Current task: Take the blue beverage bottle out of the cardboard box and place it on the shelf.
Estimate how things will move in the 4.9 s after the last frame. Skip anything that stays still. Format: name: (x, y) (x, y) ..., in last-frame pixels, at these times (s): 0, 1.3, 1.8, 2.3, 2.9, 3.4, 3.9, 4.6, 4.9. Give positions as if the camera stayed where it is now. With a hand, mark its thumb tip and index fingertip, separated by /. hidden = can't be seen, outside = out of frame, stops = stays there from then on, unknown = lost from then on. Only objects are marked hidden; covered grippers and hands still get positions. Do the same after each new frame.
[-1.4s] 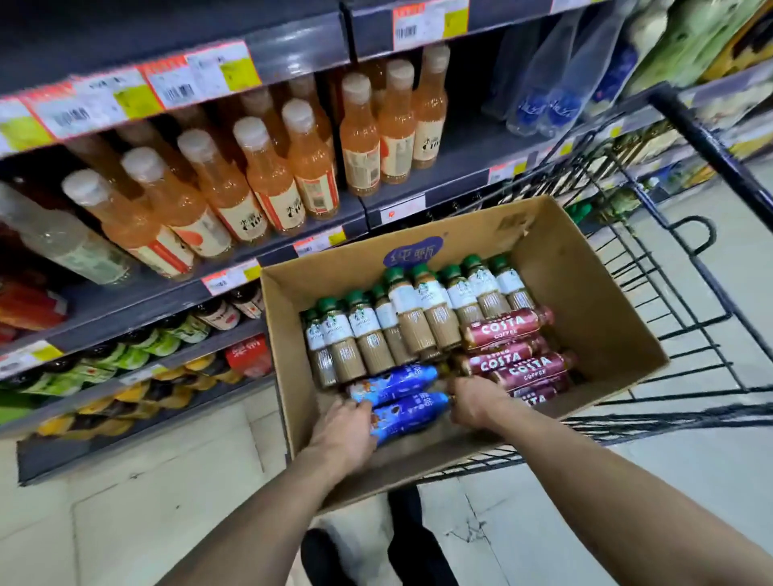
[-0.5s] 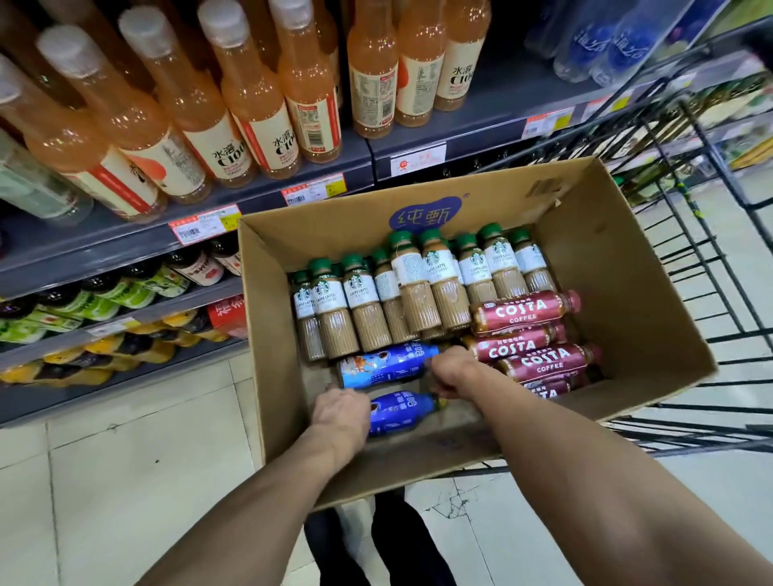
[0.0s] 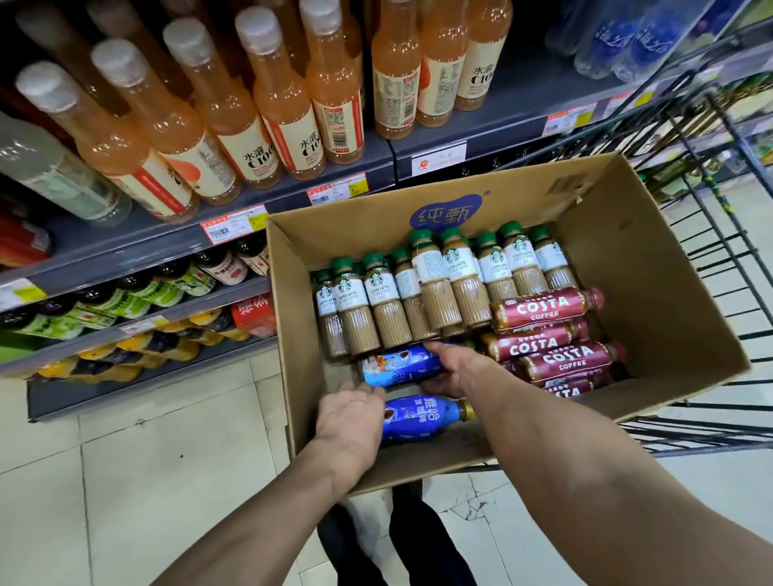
blue coffee bottle with yellow cap: (417, 417) outside hidden hidden hidden hidden hidden outside outside
blue coffee bottle with yellow cap: (405, 365) (295, 456) hidden hidden hidden outside outside outside outside
left hand: (365, 418)/(375, 385) outside/(92, 547) outside outside unknown
right hand: (415, 344)/(426, 363) (308, 392)/(376, 227) outside unknown

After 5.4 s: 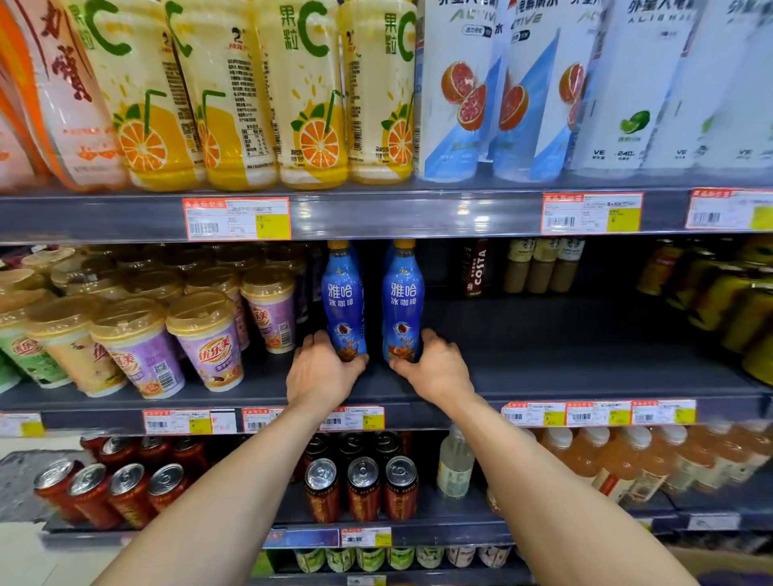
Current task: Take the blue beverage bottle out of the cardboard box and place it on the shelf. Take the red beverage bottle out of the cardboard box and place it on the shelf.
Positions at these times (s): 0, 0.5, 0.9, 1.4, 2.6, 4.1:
left hand: (367, 355)/(331, 342) (355, 361)/(322, 359) (372, 428)/(348, 390) outside/(483, 534) outside outside
right hand: (390, 358)/(416, 345) (390, 364)/(417, 351) (420, 409)/(447, 376) (573, 582)/(584, 528) outside outside

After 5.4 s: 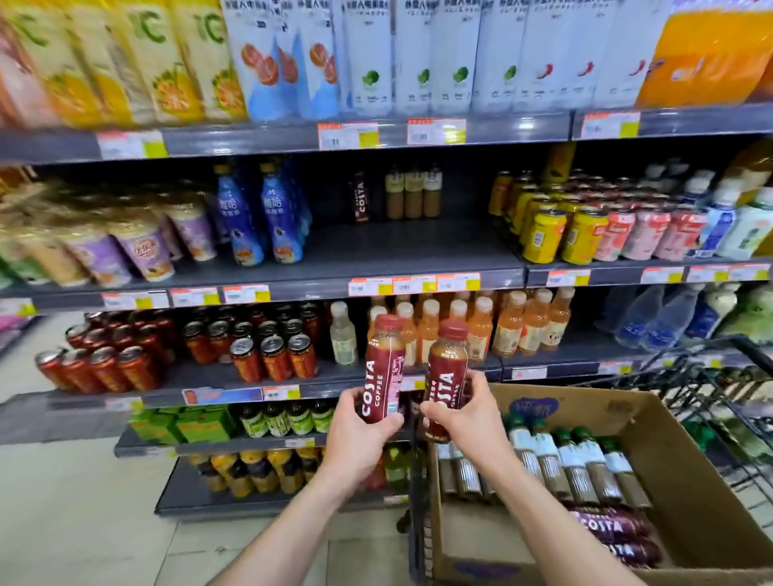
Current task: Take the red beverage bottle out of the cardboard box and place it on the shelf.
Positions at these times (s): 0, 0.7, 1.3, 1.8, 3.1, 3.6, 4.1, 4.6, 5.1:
red Costa coffee bottle: (382, 372) (286, 296) (285, 238) (317, 223) (335, 199) (334, 200) stops
red Costa coffee bottle: (444, 379) (359, 296) (355, 220) (363, 210) (362, 198) stops
left hand: (403, 416)/(373, 392) (308, 337)/(285, 318) (303, 271)/(283, 256) (330, 255)/(313, 244) (346, 227)/(327, 216) (345, 227)/(326, 218) (344, 242)/(334, 235) (351, 265)/(347, 257) (373, 371)/(374, 355)
right hand: (421, 408)/(449, 376) (341, 321)/(371, 296) (344, 242)/(367, 224) (353, 237)/(372, 231) (355, 228)/(370, 216) (357, 227)/(373, 218) (358, 237)/(373, 231) (367, 256)/(377, 251) (422, 354)/(433, 346)

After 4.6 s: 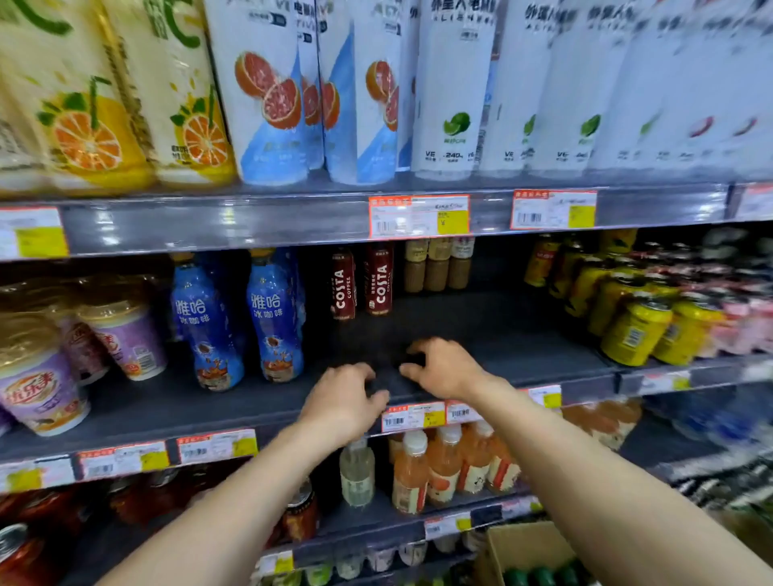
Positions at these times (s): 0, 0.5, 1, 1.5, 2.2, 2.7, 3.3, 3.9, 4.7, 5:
red Costa coffee bottle: hidden hidden hidden outside outside outside outside outside outside (318, 530)
red Costa coffee bottle: hidden hidden hidden outside outside outside outside outside outside (447, 530)
left hand: (386, 387)/(374, 370) outside/(450, 566) outside outside outside outside outside outside outside outside
right hand: (402, 365)/(409, 352) (528, 555)/(532, 527) outside outside outside outside outside outside (558, 569)/(559, 532) (434, 454)/(462, 439)

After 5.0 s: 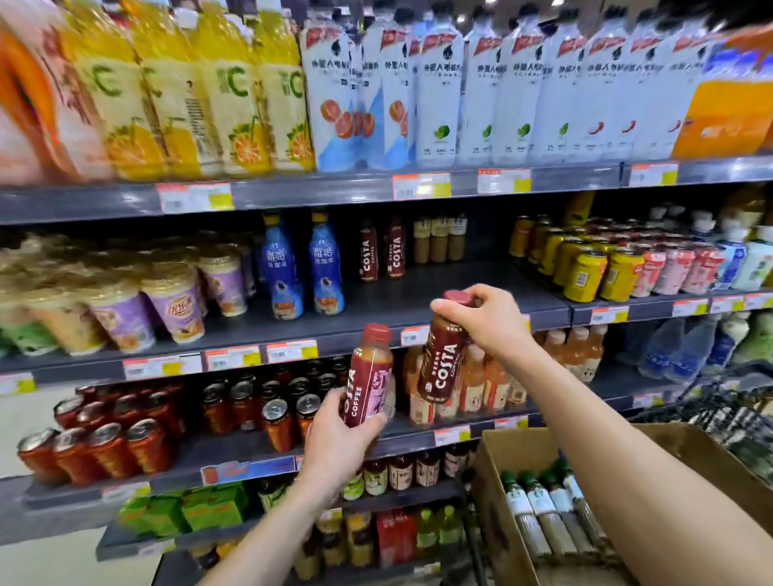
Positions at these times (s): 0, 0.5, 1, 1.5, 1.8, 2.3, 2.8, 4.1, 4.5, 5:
red Costa coffee bottle: (367, 378) (354, 306) (364, 283) (364, 273) (362, 274) (362, 274) (382, 259) (371, 255) stops
red Costa coffee bottle: (443, 349) (421, 274) (411, 270) (404, 259) stops
left hand: (386, 416)/(363, 398) (370, 332)/(349, 319) (379, 305)/(360, 295) (381, 295)/(362, 291) (379, 296)/(359, 291) (380, 300)/(360, 291) (394, 283)/(372, 273) (382, 285)/(360, 273) (398, 309)/(385, 299) (411, 378)/(400, 350)
right hand: (434, 302)/(451, 307) (406, 236)/(424, 242) (396, 245)/(408, 247) (392, 287)/(406, 281) (390, 277)/(401, 274) (401, 292)/(409, 284) (421, 344)/(420, 302) (422, 342)/(420, 303) (424, 343)/(423, 306) (446, 345)/(446, 313)

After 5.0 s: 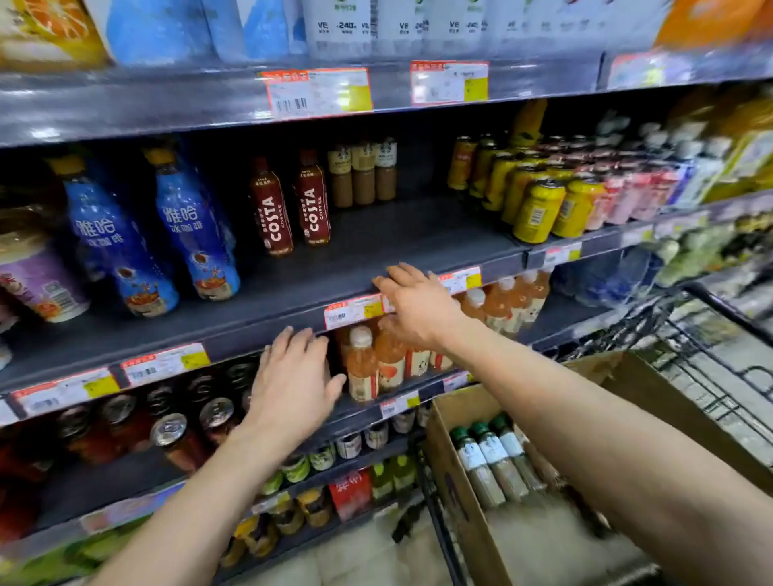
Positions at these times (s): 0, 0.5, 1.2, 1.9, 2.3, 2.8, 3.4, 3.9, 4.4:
red Costa coffee bottle: hidden hidden (616, 515) (616, 515) (628, 526) (594, 504) (557, 453) (496, 461) (368, 435)
red Costa coffee bottle: hidden hidden (611, 480) (611, 480) (610, 486) (647, 460) (646, 432) (583, 439) (454, 388)
left hand: (341, 375)/(322, 337) (462, 525)/(443, 489) (643, 543)/(625, 528) (612, 524)/(601, 502) (624, 538)/(598, 512) (612, 535)/(573, 501) (616, 518)/(581, 495) (571, 531)/(525, 508) (421, 505)/(388, 491)
right hand: (382, 320)/(378, 277) (536, 497)/(538, 473) (670, 514)/(666, 504) (640, 479)/(625, 469) (645, 489)/(630, 474) (648, 460)/(644, 447) (645, 396)/(630, 377) (579, 389)/(566, 361) (443, 340)/(445, 312)

